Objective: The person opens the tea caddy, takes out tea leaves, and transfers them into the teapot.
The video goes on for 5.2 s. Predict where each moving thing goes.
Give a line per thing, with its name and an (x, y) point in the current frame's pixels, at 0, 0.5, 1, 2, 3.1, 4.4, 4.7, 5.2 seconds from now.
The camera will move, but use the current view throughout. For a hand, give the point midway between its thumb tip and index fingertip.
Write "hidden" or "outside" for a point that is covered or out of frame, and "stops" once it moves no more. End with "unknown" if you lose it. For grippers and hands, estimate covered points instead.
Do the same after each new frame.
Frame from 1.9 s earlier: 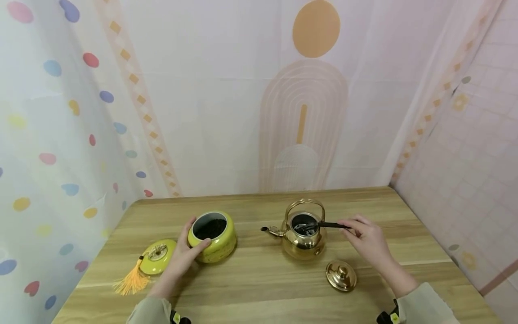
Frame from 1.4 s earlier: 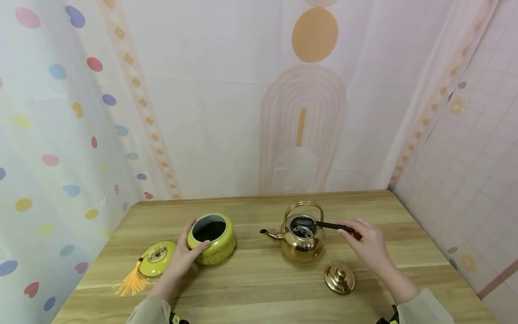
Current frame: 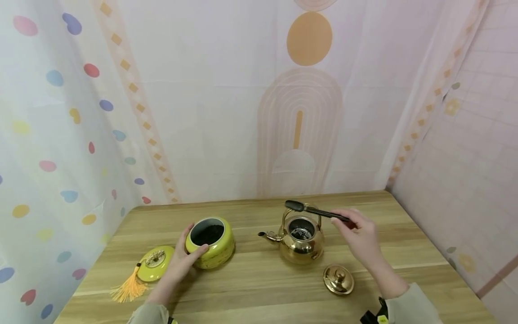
dark tea scoop: (319, 212) (363, 213) (374, 231) (367, 241) (362, 241) stops
right hand: (319, 216) (359, 217) (367, 234) (360, 247) (355, 253) (329, 263) (325, 272) (325, 273)

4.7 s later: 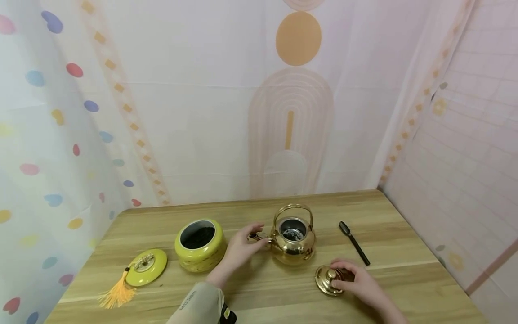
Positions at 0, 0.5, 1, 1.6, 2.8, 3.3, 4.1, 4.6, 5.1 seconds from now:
gold teapot lid: (330, 280) (330, 279) (330, 281) (329, 280) (301, 235) (290, 230) stops
right hand: (317, 273) (317, 274) (317, 275) (314, 273) (289, 227) (279, 223) (279, 220) stops

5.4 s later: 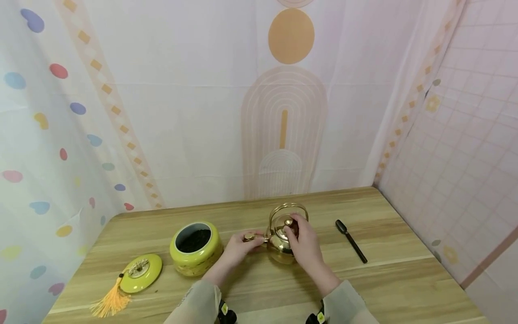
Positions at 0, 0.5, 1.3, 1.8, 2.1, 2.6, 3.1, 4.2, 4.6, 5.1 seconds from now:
yellow tea caddy lid with tassel: (140, 273) (140, 273) (140, 273) (140, 273) (140, 273) (140, 272) (141, 271) (140, 267) (145, 253) (168, 238)
left hand: (253, 235) (253, 234) (247, 233) (202, 256) (151, 255) (136, 253) (131, 262) (126, 259) (129, 245) (154, 229)
right hand: (275, 220) (275, 222) (273, 229) (221, 250) (212, 248) (200, 242) stops

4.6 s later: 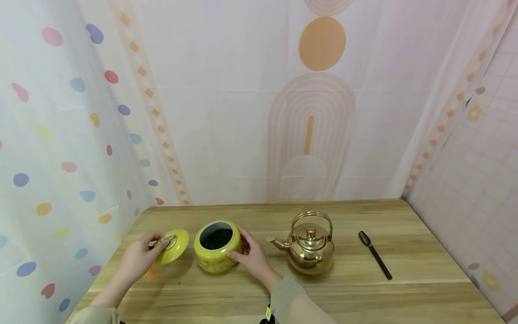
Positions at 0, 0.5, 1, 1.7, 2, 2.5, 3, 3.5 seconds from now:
yellow tea caddy lid with tassel: (171, 246) (192, 234) (212, 231) (217, 233) stops
left hand: (157, 237) (180, 224) (198, 220) (205, 223) stops

